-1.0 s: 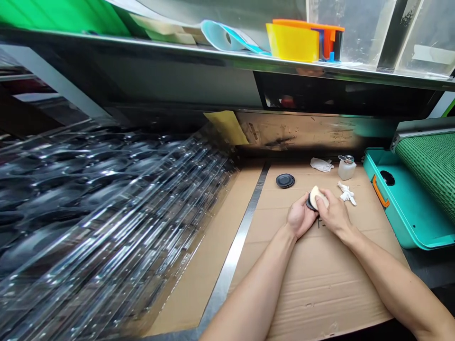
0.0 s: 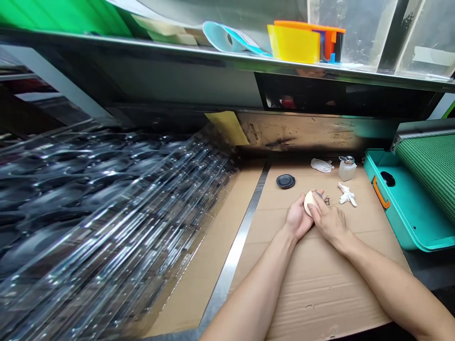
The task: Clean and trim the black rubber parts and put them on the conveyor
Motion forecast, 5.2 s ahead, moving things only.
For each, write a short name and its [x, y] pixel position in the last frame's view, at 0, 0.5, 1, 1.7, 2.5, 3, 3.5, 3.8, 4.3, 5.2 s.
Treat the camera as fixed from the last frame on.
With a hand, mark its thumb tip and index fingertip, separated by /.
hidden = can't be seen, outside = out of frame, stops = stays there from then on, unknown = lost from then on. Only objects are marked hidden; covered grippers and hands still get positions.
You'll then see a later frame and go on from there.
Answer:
black round rubber part: [310, 198] [312, 198] [314, 197] [315, 200] [305, 198] [301, 198] [330, 211] [324, 206] [319, 204] [311, 200]
cream half-round sponge: [309, 202] [311, 201] [317, 204] [323, 203] [330, 197] [334, 223] stops
small white cloth: [347, 195] [347, 195] [347, 195] [347, 195] [347, 195] [342, 193] [359, 162] [352, 158] [351, 157] [311, 199]
left hand: [306, 191]/[319, 187] [307, 192]/[319, 187] [310, 191]/[318, 188] [311, 192]/[321, 191] [300, 188]/[307, 185] [291, 189]/[306, 189] [323, 193]/[337, 203] [313, 189]/[329, 197] [307, 188]/[326, 194] [307, 191]/[319, 189]
right hand: [314, 200]/[318, 187] [315, 199]/[319, 187] [320, 201]/[318, 199] [323, 201]/[321, 199] [327, 193]/[327, 190] [340, 192]/[340, 188] [358, 160]/[357, 159] [357, 158]/[353, 158] [357, 154]/[354, 156] [311, 202]/[309, 202]

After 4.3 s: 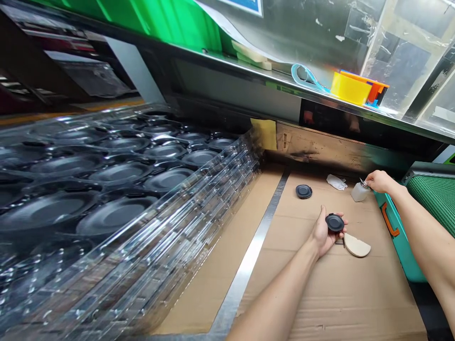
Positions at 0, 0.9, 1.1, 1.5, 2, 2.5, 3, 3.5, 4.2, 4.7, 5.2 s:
black round rubber part: [334, 223] [326, 218] [326, 221] [329, 222] [327, 219] [329, 223] [327, 218] [332, 222] stops
small white cloth: [365, 184] [334, 218] [334, 218] [339, 216] [337, 221] [339, 219] [336, 223] [362, 210] [353, 215] [343, 218] [340, 224]
right hand: [370, 182]/[366, 182] [329, 220]/[325, 220] [330, 217]/[326, 217] [333, 217]/[328, 217] [330, 219]/[327, 219] [333, 218]/[329, 220] [332, 220]/[328, 221] [357, 206]/[353, 207] [348, 211]/[345, 212] [341, 218]/[335, 217] [337, 223]/[333, 224]

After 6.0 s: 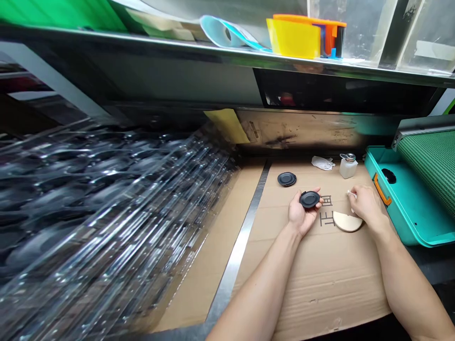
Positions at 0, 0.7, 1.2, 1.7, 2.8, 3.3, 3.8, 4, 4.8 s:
black round rubber part: [309, 199] [315, 197] [308, 199] [311, 200] [307, 199] [316, 207] [319, 211] [321, 213] [319, 215]
cream half-round sponge: [347, 222] [310, 202] [310, 198] [320, 201] [332, 201] [324, 200] stops
small white cloth: [351, 195] [360, 206] [360, 206] [360, 206] [360, 206] [341, 203] [331, 205] stops
left hand: [302, 192]/[318, 188] [306, 191]/[320, 186] [307, 190]/[317, 189] [308, 190]/[319, 189] [299, 189]/[308, 187] [312, 195]/[326, 204] [313, 192]/[329, 208] [317, 192]/[328, 211] [318, 196]/[328, 213]
right hand: [350, 193]/[350, 195] [309, 206]/[309, 196] [312, 202]/[310, 194] [316, 204]/[321, 193] [338, 189]/[337, 193] [332, 195]/[335, 200] [327, 206]/[323, 207] stops

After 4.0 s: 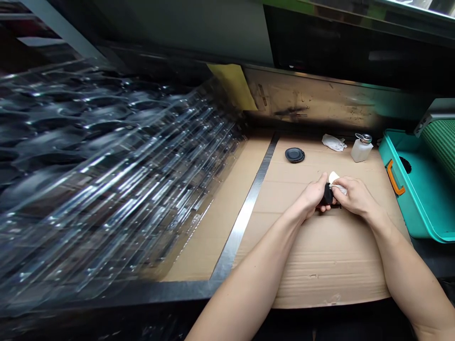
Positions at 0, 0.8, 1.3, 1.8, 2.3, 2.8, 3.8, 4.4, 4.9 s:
black round rubber part: [328, 194] [327, 196] [329, 200] [328, 199] [329, 201] [329, 201] [316, 183] [324, 176] [325, 177]
small white cloth: [340, 189] [337, 188] [337, 190] [338, 190] [340, 193] [339, 191] [366, 175] [376, 190] [376, 190]
left hand: [327, 172]/[336, 194] [327, 176]/[336, 195] [332, 179]/[338, 199] [333, 178]/[338, 201] [336, 178]/[338, 202] [335, 181]/[339, 202] [315, 175]/[330, 181] [326, 165]/[322, 163] [341, 185]/[321, 153]
right hand: [335, 188]/[331, 190] [334, 188]/[331, 190] [336, 190]/[332, 195] [336, 192]/[335, 198] [337, 194]/[337, 201] [337, 192]/[336, 198] [360, 173]/[357, 178] [342, 181]/[344, 169] [334, 189]/[332, 180]

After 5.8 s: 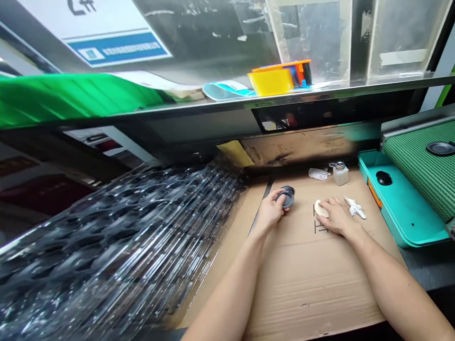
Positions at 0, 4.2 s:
cream half-round sponge: [321, 209] [333, 200]
left hand: [287, 194]/[287, 191] [330, 327]/[333, 320]
right hand: [319, 216]/[319, 207] outside

